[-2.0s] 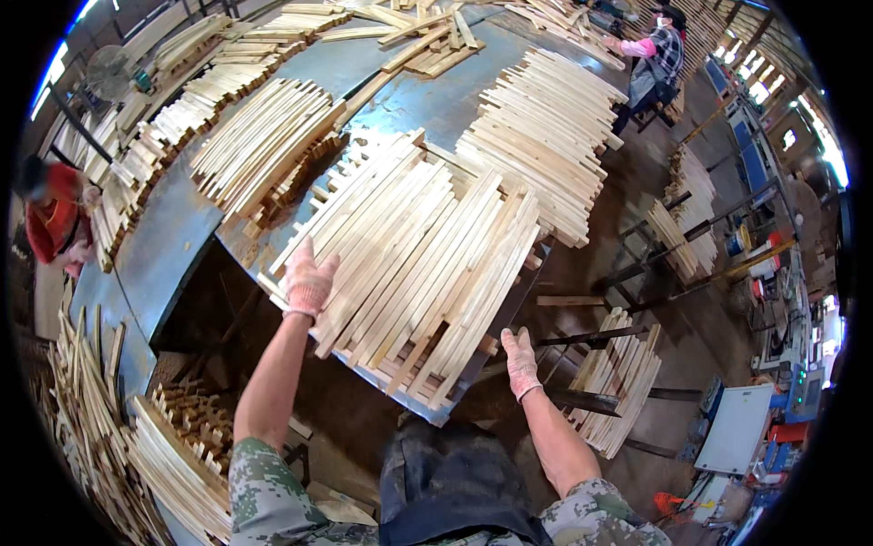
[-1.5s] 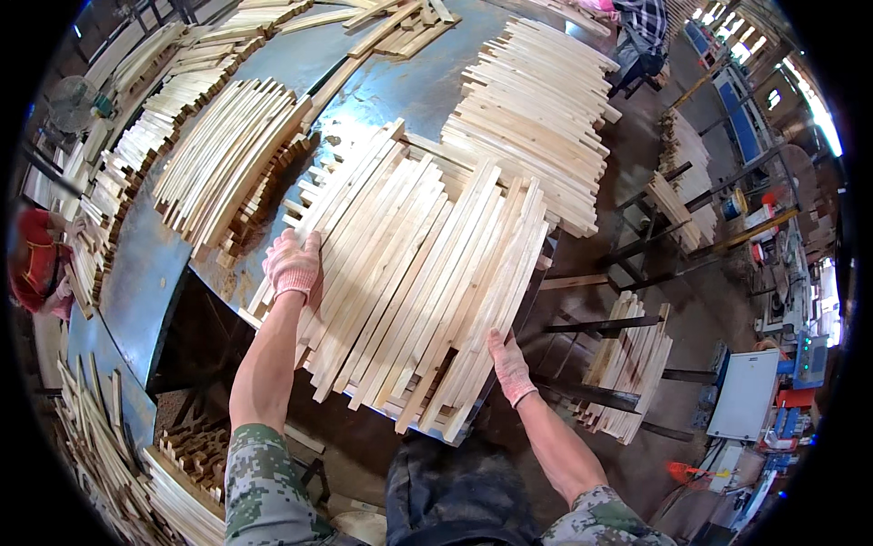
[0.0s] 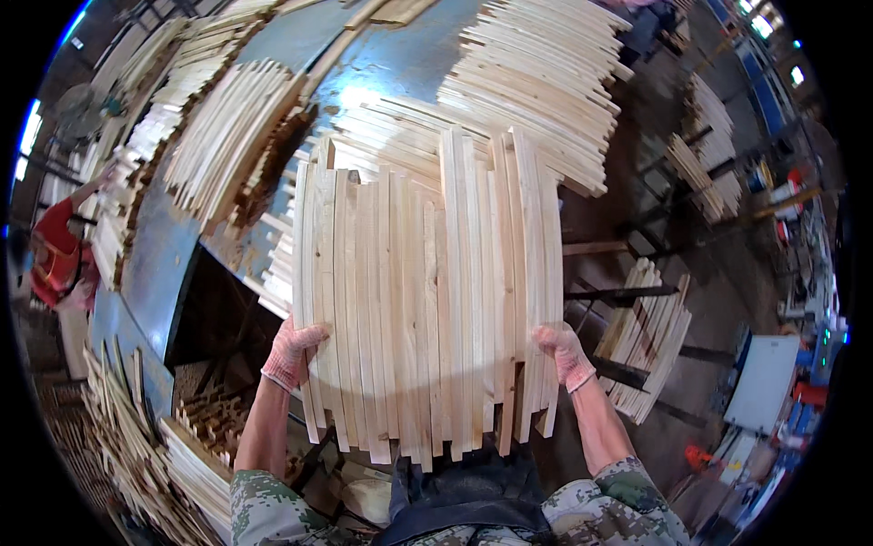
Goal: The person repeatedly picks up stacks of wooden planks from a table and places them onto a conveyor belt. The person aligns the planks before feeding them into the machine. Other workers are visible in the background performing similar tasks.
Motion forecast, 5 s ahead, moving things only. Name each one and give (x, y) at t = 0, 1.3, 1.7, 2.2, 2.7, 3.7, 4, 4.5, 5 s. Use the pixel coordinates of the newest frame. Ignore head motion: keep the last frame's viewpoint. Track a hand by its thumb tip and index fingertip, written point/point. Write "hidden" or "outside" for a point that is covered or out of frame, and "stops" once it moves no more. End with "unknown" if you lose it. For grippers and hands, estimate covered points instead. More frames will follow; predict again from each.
bundle of pale wooden planks: (428, 300) outside outside outside outside outside stops
left hand: (326, 334)/(327, 305) outside outside outside outside outside stops
right hand: (543, 333)/(534, 336) outside outside outside outside outside stops

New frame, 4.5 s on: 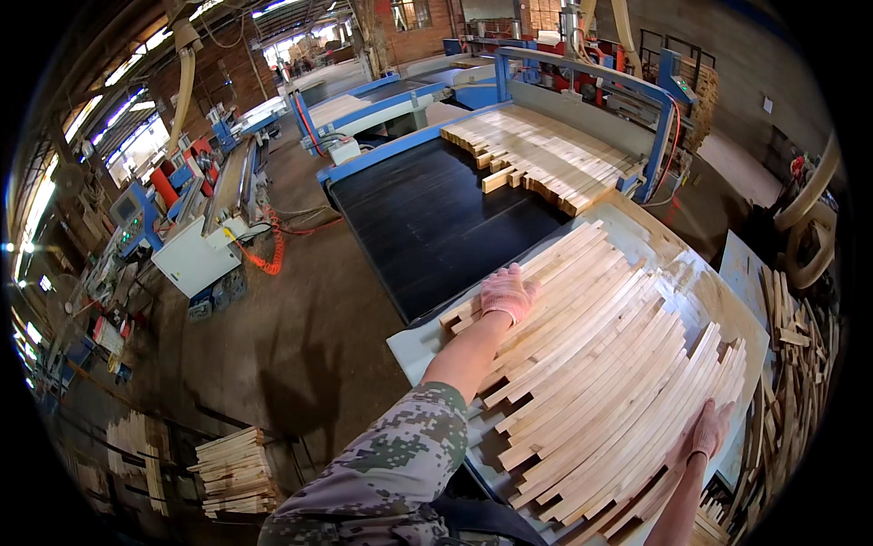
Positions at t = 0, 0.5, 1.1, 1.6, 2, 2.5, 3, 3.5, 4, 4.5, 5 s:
bundle of pale wooden planks: (611, 379) (604, 382) (600, 374) (596, 372) (597, 372) (606, 371) (598, 370) (582, 373) (600, 370) stops
right hand: (713, 403)/(735, 400) (715, 401)/(728, 398) (711, 402)/(732, 406) (710, 406)/(723, 400) (701, 414)/(718, 399) (707, 411)/(721, 401) (695, 418)/(717, 395) (705, 401)/(718, 397) (715, 397)/(734, 395) stops

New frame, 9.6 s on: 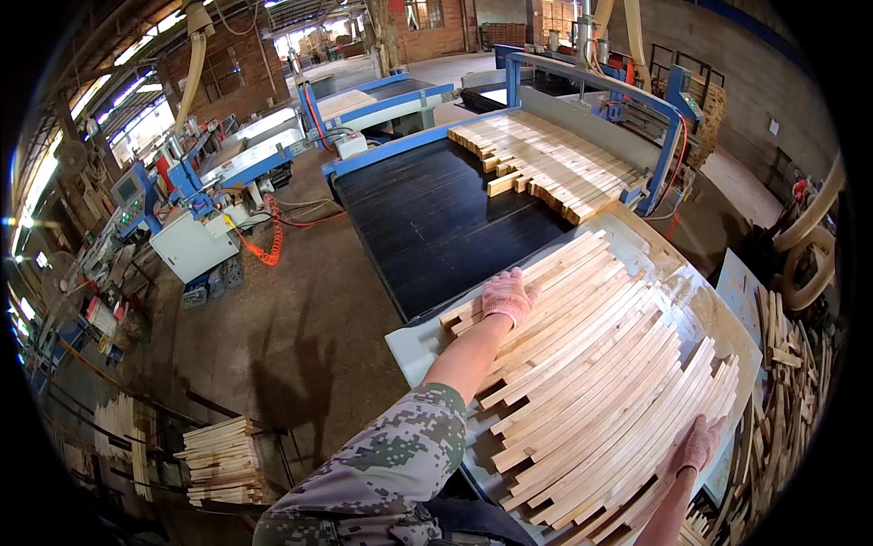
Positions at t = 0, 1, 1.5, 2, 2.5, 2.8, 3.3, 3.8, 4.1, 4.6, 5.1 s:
right hand: (704, 418)/(728, 413) (703, 417)/(728, 413) (704, 416)/(728, 413) (704, 417)/(728, 414) (704, 417)/(728, 413) (704, 417)/(728, 413) (704, 417)/(728, 414) (704, 417)/(727, 413) (703, 418)/(728, 413) (703, 448)/(711, 448) (661, 487)/(656, 505)

